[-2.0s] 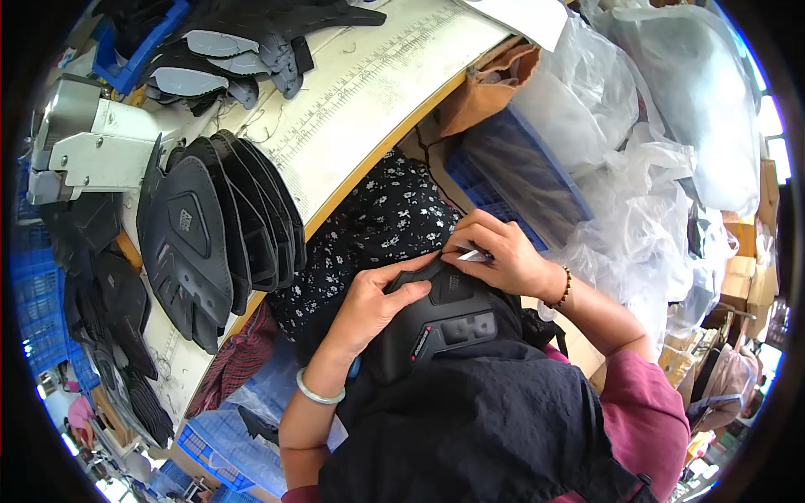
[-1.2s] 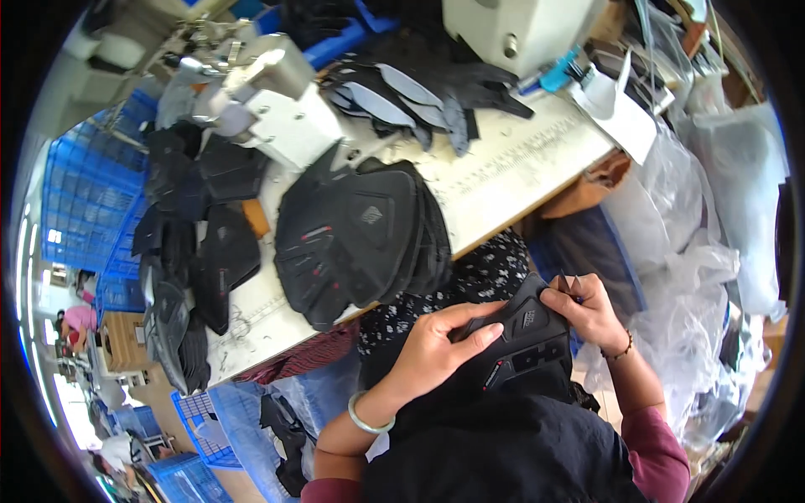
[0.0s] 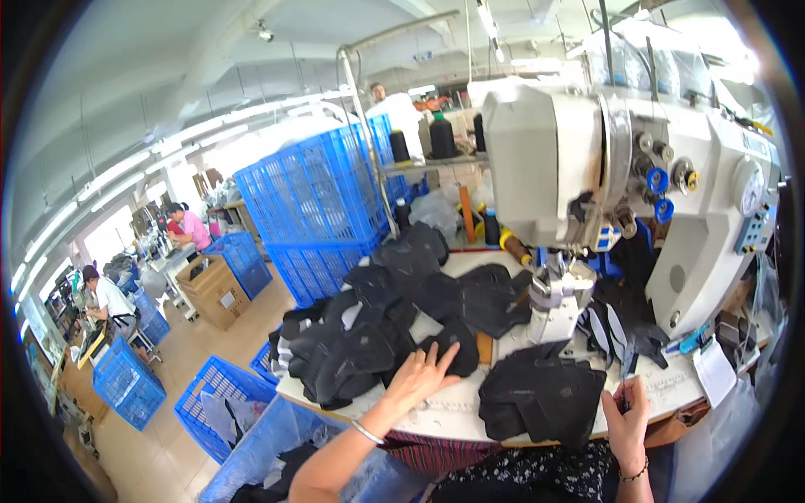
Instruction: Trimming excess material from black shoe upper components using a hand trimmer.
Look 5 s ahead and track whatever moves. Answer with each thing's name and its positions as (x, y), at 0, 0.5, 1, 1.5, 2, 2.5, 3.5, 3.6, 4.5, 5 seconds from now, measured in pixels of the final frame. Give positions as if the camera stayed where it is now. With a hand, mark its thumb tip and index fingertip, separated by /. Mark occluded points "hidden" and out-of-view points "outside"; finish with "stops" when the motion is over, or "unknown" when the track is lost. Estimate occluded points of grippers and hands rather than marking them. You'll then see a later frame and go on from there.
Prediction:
metal thread snips: (624, 399) (640, 406) (621, 415) (646, 458) (671, 454) (652, 466) (639, 477) (624, 483) (625, 490) (629, 477)
black shoe upper: (453, 348) (453, 348) (544, 434) (593, 493) (579, 499) (577, 498) (576, 498) (577, 500) (576, 496) outside
left hand: (456, 378)/(453, 342) (433, 376)/(452, 356) (518, 472)/(537, 461) (604, 474)/(606, 461) (598, 478)/(603, 468) (600, 474)/(601, 463) (599, 476)/(599, 464) (599, 477)/(599, 466) (596, 475)/(597, 463) (595, 482)/(597, 471)
right hand: (606, 397)/(620, 397) (617, 408)/(631, 412) (591, 425)/(590, 426) (623, 465)/(620, 464) (656, 455)/(657, 457) (637, 469)/(639, 469) (621, 482)/(615, 485) (614, 487)/(614, 486) (609, 499)/(609, 496) (614, 477)/(619, 472)

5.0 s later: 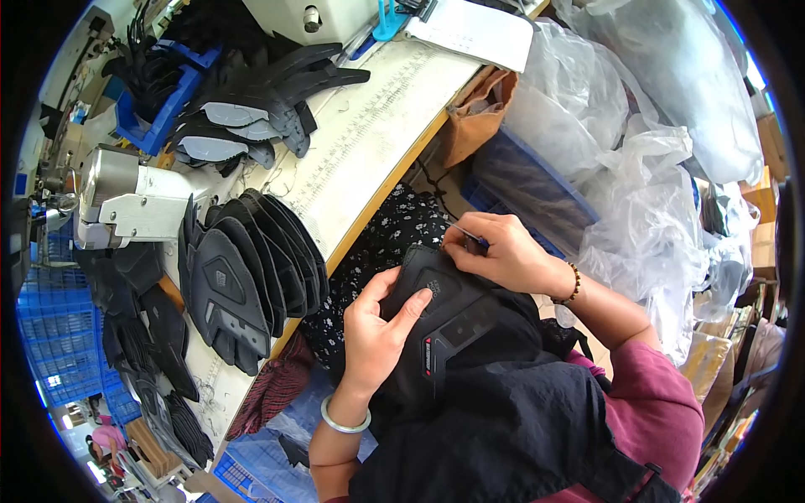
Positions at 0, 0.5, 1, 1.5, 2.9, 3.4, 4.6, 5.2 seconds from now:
metal thread snips: (473, 238) (464, 224) (439, 249) (464, 231) (455, 283) (457, 276) (445, 282) (439, 289)
black shoe upper: (436, 321) (439, 333) (439, 338) (448, 329) (441, 349) (441, 351) (444, 357) (445, 357)
left hand: (425, 291)/(416, 268) (437, 302)/(430, 282) (443, 306)/(437, 284) (441, 306)/(429, 283) (441, 322)/(420, 279) (439, 331)/(410, 267) (437, 337)/(398, 259) (436, 335)/(397, 259)
right hand: (450, 255)/(450, 241) (448, 225)/(443, 217) (444, 252)/(441, 235) (445, 256)/(448, 248) (445, 298)/(433, 279) (441, 303)/(438, 282) (438, 308)/(439, 312) (434, 310)/(432, 304)

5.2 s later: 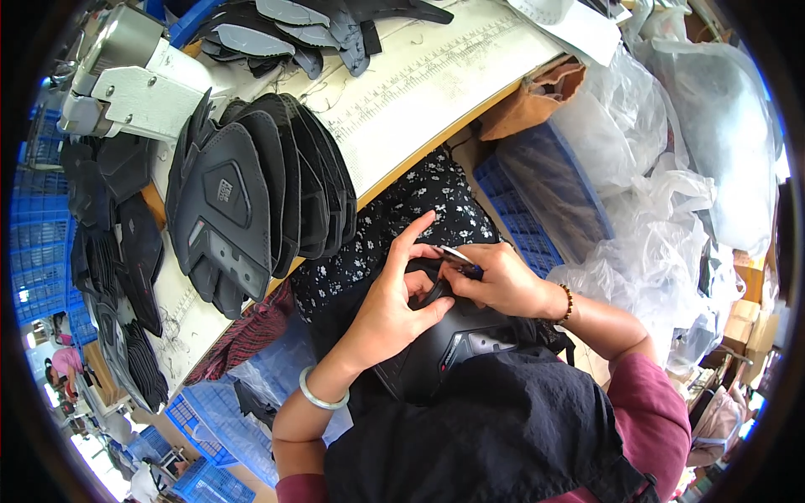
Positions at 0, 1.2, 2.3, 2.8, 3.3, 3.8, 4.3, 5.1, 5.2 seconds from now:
metal thread snips: (459, 260) (446, 302) (483, 252) (476, 243) (476, 256) (458, 240) (538, 257) (349, 155) (373, 154)
black shoe upper: (450, 334) (448, 338) (458, 326) (457, 327) (457, 328) (466, 329) (456, 338) (217, 224) (217, 224)
black shoe upper: (140, 249) (140, 249) (140, 249) (140, 249) (140, 249) (140, 249) (140, 249) (150, 233) (148, 238)
left hand: (446, 309)/(425, 217) (444, 299)/(417, 215) (443, 296)/(420, 221) (445, 302)/(415, 215) (449, 301)/(422, 212) (452, 303)/(426, 215) (397, 370)/(432, 353) (176, 256)/(135, 213) (167, 261)/(137, 221)
right hand: (449, 282)/(447, 275) (460, 291)/(447, 279) (465, 276)/(455, 258) (459, 269)/(458, 256) (461, 286)/(459, 274) (470, 254)/(472, 244) (498, 311)/(526, 301) (292, 178)/(333, 197) (311, 177)/(349, 202)

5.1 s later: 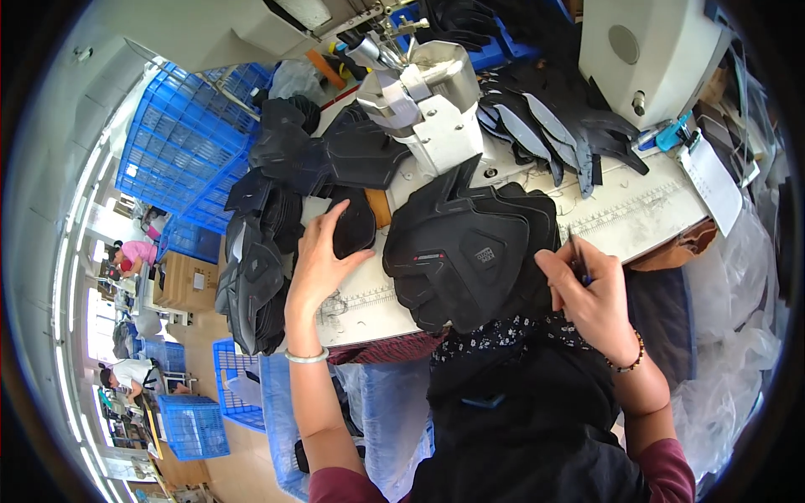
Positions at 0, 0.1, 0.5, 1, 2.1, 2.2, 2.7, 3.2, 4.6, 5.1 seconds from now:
metal thread snips: (579, 260) (594, 267) (574, 342) (622, 336) (637, 324) (642, 323) (644, 307) (584, 361) (589, 336) (584, 375)
black shoe upper: (351, 224) (347, 227) (348, 271) (562, 383) (560, 389) (558, 388) (558, 392) (548, 402) (548, 415) (546, 416)
left hand: (367, 255)/(345, 201) (357, 255)/(344, 208) (355, 342)/(363, 274) (554, 372)/(548, 311) (577, 364)/(570, 353) (575, 362)/(569, 351) (578, 369)/(573, 356) (576, 355)/(572, 361) (567, 392)/(554, 387) (563, 399)/(549, 387)
right hand: (539, 259)/(555, 282) (554, 265)/(566, 289) (544, 362)/(517, 340) (590, 369)/(589, 355) (622, 323)/(627, 317) (621, 325)/(623, 322) (630, 312)/(633, 306) (595, 355)/(593, 342) (572, 352)/(571, 362) (576, 385)/(577, 371)

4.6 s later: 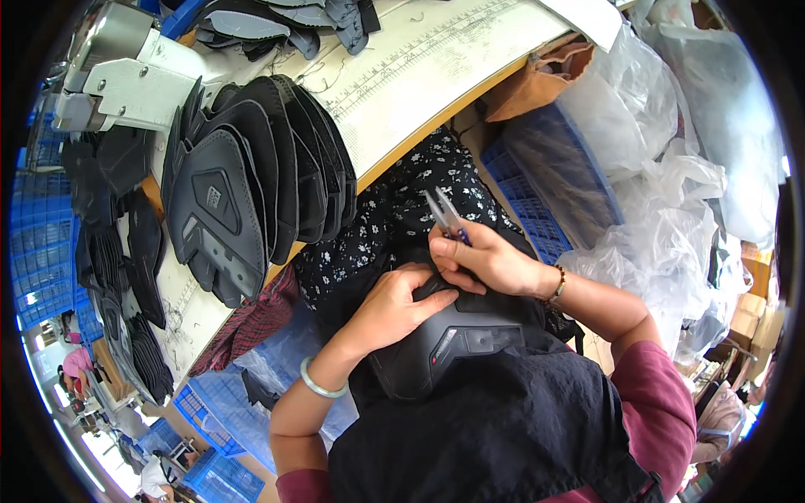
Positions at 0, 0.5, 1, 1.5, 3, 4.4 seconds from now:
metal thread snips: (448, 220) (467, 268) (480, 223) (609, 190) (450, 281) (488, 233)
black shoe upper: (447, 331) (446, 330) (453, 324) (454, 314) (452, 334) (459, 323)
left hand: (455, 295)/(440, 292) (458, 302)/(436, 293) (458, 300)/(430, 291) (448, 283)/(425, 292) (463, 299)/(444, 291) (450, 299)/(427, 301)
right hand: (433, 248)/(439, 260) (462, 284)/(457, 266) (466, 228)/(468, 219) (571, 218)/(544, 239) (465, 289)/(462, 266) (475, 242)/(473, 231)

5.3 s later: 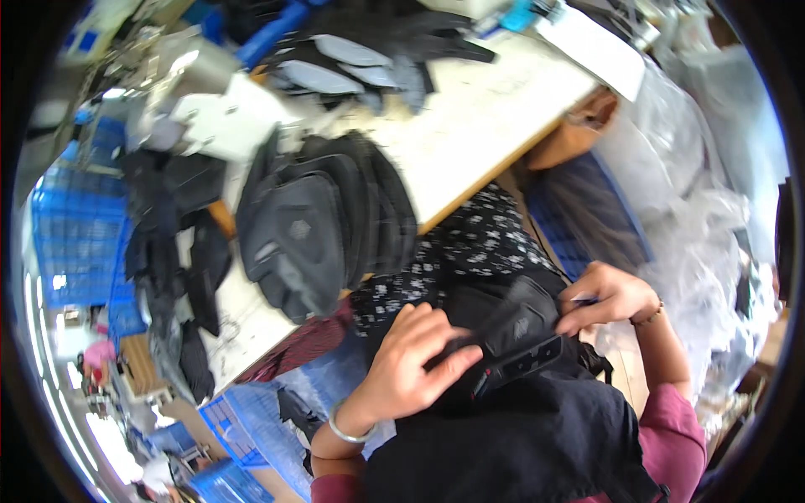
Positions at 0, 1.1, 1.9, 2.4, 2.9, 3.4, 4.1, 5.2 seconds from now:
metal thread snips: (581, 301) (511, 221) (554, 245) (537, 266) (550, 239) (596, 198) (565, 252) (551, 247)
black shoe upper: (509, 337) (283, 244) stops
black shoe upper: (208, 264) (210, 260) (510, 311) (508, 321) (497, 319) stops
left hand: (472, 351)/(459, 344) (209, 260)/(202, 238) (509, 357)/(465, 298) (504, 287)/(494, 271) (494, 289)/(484, 275) (488, 287)/(480, 282) (483, 285)/(473, 282) (488, 291)/(480, 284)
right hand: (563, 331)/(570, 329) (492, 228)/(473, 209) (523, 286)/(528, 269) (527, 285)/(524, 274) (532, 252)/(524, 240) (568, 202)/(570, 208) (539, 279)/(546, 273) (526, 273)/(524, 260)

